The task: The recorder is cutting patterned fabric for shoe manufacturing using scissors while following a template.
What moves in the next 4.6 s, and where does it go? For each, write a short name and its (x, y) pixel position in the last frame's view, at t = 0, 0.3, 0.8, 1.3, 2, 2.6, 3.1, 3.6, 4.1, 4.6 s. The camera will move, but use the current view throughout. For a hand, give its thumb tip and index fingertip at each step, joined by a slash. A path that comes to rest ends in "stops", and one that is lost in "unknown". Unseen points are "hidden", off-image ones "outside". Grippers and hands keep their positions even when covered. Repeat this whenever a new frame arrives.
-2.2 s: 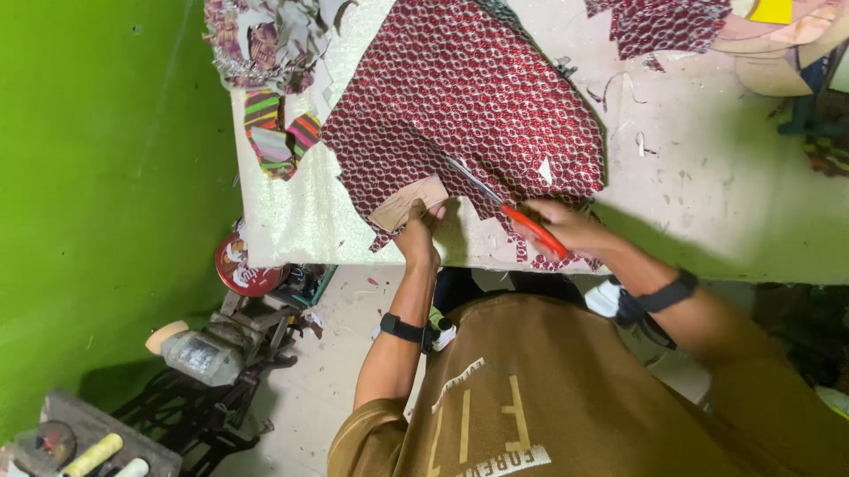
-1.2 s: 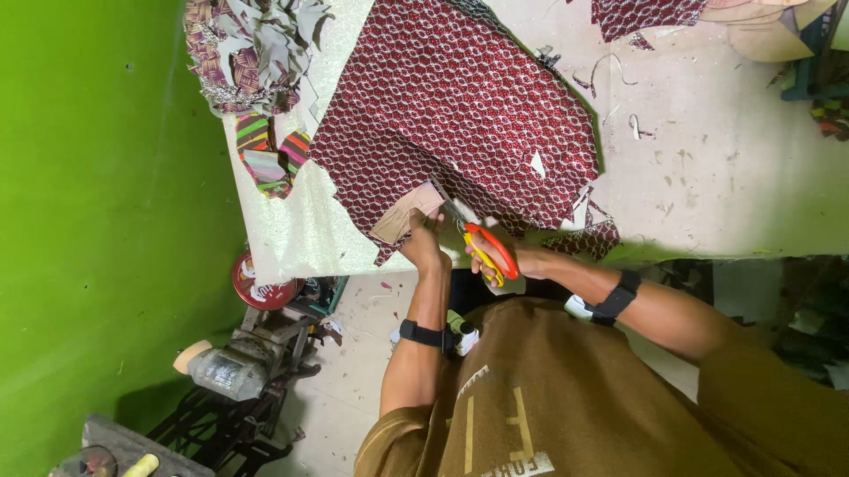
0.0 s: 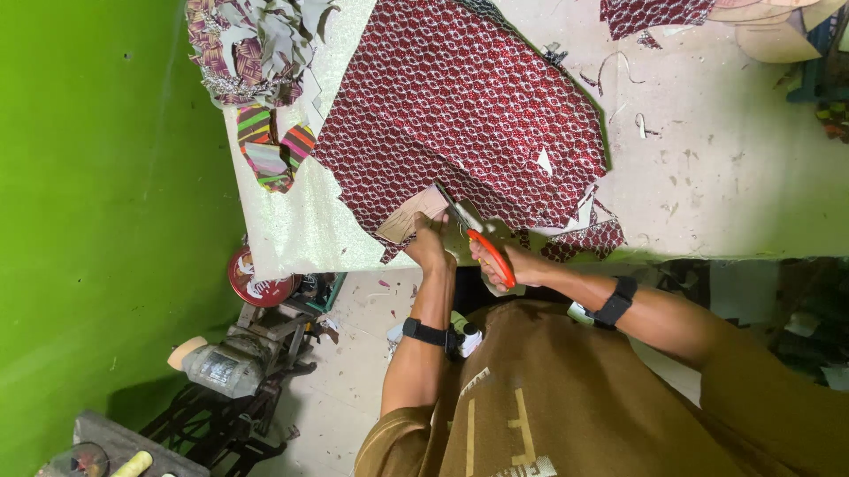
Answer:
scissors with orange and yellow handles: (472, 235) (473, 227) (470, 222) (466, 219) (465, 219) (469, 220) (542, 224) (611, 213) (528, 219) (500, 220)
pink curved cardboard template: (413, 212) (416, 212) (417, 211) (415, 212) (413, 215) (412, 216) (385, 184) (392, 172) (369, 213) (367, 217)
large red patterned fabric sheet: (459, 117) (464, 117) (464, 115) (462, 116) (461, 117) (462, 118) (452, 111) (430, 95) (457, 146) (444, 146)
left hand: (418, 216)/(419, 210) (421, 215)/(413, 211) (423, 214)/(422, 209) (422, 216)/(419, 210) (421, 218)/(422, 213) (419, 219)/(413, 212) (392, 186)/(386, 181) (405, 180)/(417, 183) (377, 214)/(380, 217) (375, 216)/(376, 212)
right hand: (475, 245)/(477, 263) (474, 236)/(475, 257) (470, 230)/(472, 254) (469, 225)/(470, 247) (464, 226)/(470, 248) (470, 229)/(474, 249) (577, 227)/(544, 254) (705, 251)/(595, 257) (544, 231)/(528, 238) (558, 206)/(510, 245)

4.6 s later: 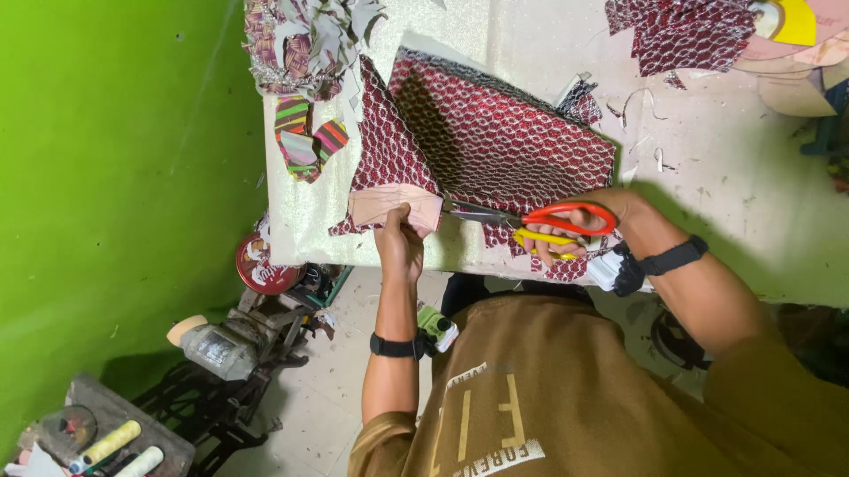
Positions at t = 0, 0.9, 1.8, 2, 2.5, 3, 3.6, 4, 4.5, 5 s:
scissors with orange and yellow handles: (525, 221) (514, 209) (493, 210) (488, 209) (487, 208) stops
pink curved cardboard template: (395, 205) (397, 211) (394, 214) (398, 216) (402, 213) (407, 214) (411, 215) (412, 215) stops
left hand: (403, 205)/(404, 202) (404, 214)/(409, 211) (400, 218)/(411, 220) (402, 219)/(413, 216) (406, 217)/(419, 218) (410, 219)/(420, 216) (411, 220)/(425, 226) (411, 220)/(418, 216) (414, 221)/(429, 221) (417, 223)/(431, 221)
right hand: (584, 211)/(529, 248) (578, 211)/(535, 247) (547, 212)/(505, 238) (537, 215)/(505, 237) (525, 229)/(500, 236) (541, 210)/(498, 239) (542, 204)/(500, 239) (535, 219)/(501, 237) (526, 231)/(494, 234) (525, 221)/(499, 232)

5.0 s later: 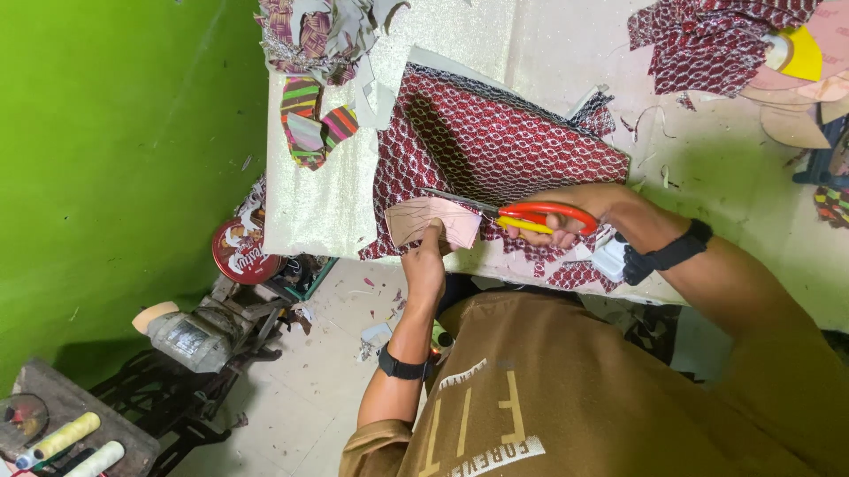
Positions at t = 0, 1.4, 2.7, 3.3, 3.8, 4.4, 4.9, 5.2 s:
pink curved cardboard template: (432, 217) (437, 225) (442, 224) (442, 227) (445, 229) (448, 229) (450, 233) (452, 235)
left hand: (433, 222)/(445, 222) (442, 228)/(445, 216) (445, 229)/(452, 222) (446, 231)/(447, 217) (449, 235)/(450, 219) (454, 235)/(451, 217) stops
right hand: (550, 230)/(516, 238) (518, 219)/(512, 231) (546, 229)/(517, 231) (510, 205)/(515, 229) (534, 223)/(518, 229) (524, 223)/(509, 228) (559, 215)/(507, 229) (545, 234)/(507, 227)

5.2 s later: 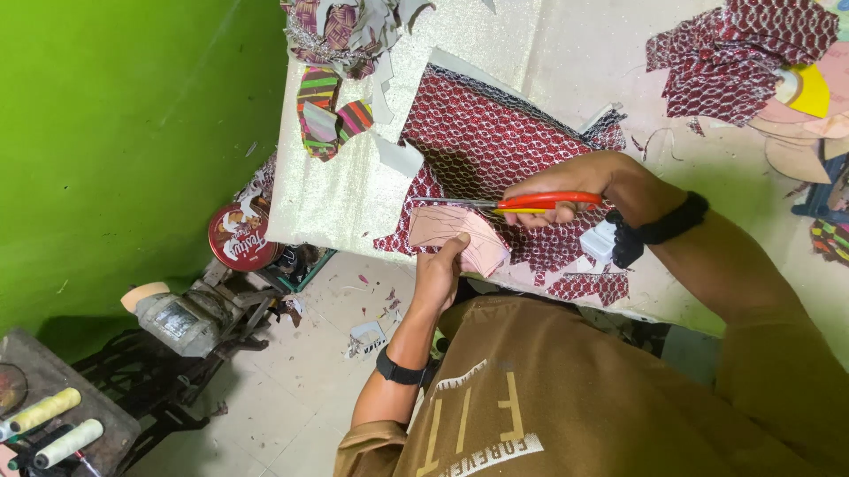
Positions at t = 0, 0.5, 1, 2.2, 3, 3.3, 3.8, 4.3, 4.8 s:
scissors with orange and yellow handles: (503, 204) (501, 205) (546, 204) (490, 213) (641, 292) (622, 309) (605, 307) (568, 293) (546, 271)
pink curved cardboard template: (459, 232) (459, 231) (448, 215) (448, 228) (544, 213) (535, 243) (528, 263) (513, 260) (494, 247)
large red patterned fabric sheet: (497, 156) (497, 158) (509, 166) (516, 171) (604, 201) (617, 231) (619, 245) (612, 248) (597, 240)
left hand: (463, 236)/(465, 220) (462, 238)/(462, 219) (453, 219)/(453, 206) (439, 214)/(436, 209) (545, 193)/(552, 174) (534, 223)/(534, 202) (529, 242)/(530, 218) (514, 242)/(519, 226) (493, 228)/(496, 206)
right hand: (553, 234)/(515, 227) (545, 229)/(518, 229) (567, 214)/(544, 222) (487, 242)/(489, 225) (675, 356)/(602, 284) (639, 321)/(603, 306) (620, 295)/(582, 320) (562, 338)/(562, 306) (553, 282)/(538, 286)

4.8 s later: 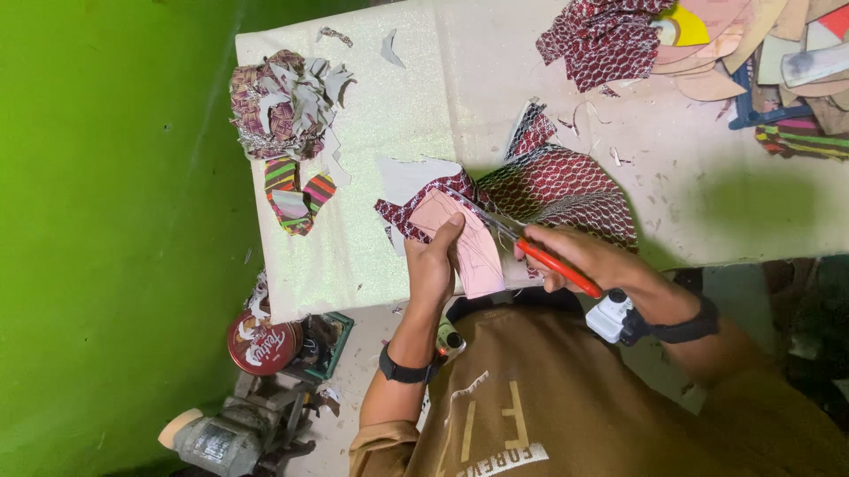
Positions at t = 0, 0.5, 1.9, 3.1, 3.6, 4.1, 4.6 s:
scissors with orange and yellow handles: (521, 242) (528, 239) (506, 232) (499, 225) (493, 217) (495, 187) (525, 201)
pink curved cardboard template: (464, 236) (469, 231) (463, 241) (460, 241) (455, 239) (450, 238) (480, 214)
large red patterned fabric sheet: (550, 196) (552, 193) (544, 191) (547, 191) (546, 189) (631, 198) (631, 198)
small red patterned fabric piece: hidden hidden hidden hidden hidden (408, 209) (436, 182)
left hand: (457, 219)/(453, 200) (465, 216)/(464, 206) (459, 222)/(461, 211) (460, 224)/(463, 216) (454, 220)/(456, 209) (450, 219)/(453, 199) (478, 196)/(480, 191)
right hand: (530, 249)/(521, 259) (538, 232)/(521, 253) (520, 239)/(509, 251) (554, 275)/(494, 245) (539, 277)/(488, 241) (561, 241)/(491, 216) (514, 233)/(519, 211)

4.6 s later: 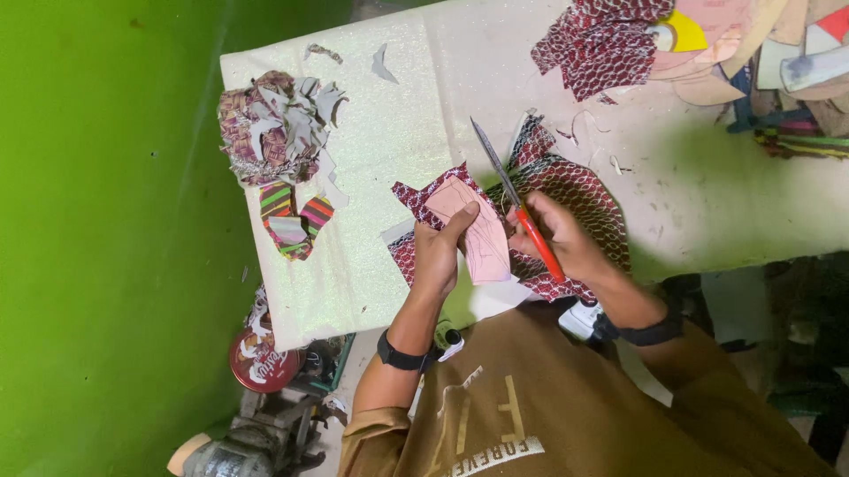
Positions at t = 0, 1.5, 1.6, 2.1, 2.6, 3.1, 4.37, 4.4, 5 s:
scissors with orange and yellow handles: (520, 212) (611, 225) (620, 235) (610, 247) (609, 242) (603, 252) (595, 263) stops
pink curved cardboard template: (476, 227) (509, 209) (519, 211) (559, 220) (563, 218) (551, 222) (547, 238) (547, 238) (545, 250)
small red patterned fabric piece: (431, 196) (461, 184) (470, 183) (504, 193) (505, 189) (493, 195) (494, 206) stops
left hand: (473, 209)/(476, 203) (498, 202)/(496, 214) (509, 204)/(509, 216) (551, 210)/(555, 214) (556, 208)/(561, 214) (545, 211)/(546, 225) (544, 227)/(544, 246) (545, 228)/(544, 247) (543, 236)/(548, 238)
right hand: (511, 244)/(515, 222) (617, 252)/(623, 226) (624, 257)/(622, 234) (628, 260)/(605, 243) (622, 286)/(607, 236) (612, 290)/(609, 265) (599, 302)/(605, 271) (602, 301)/(607, 273) (598, 304)/(601, 275)

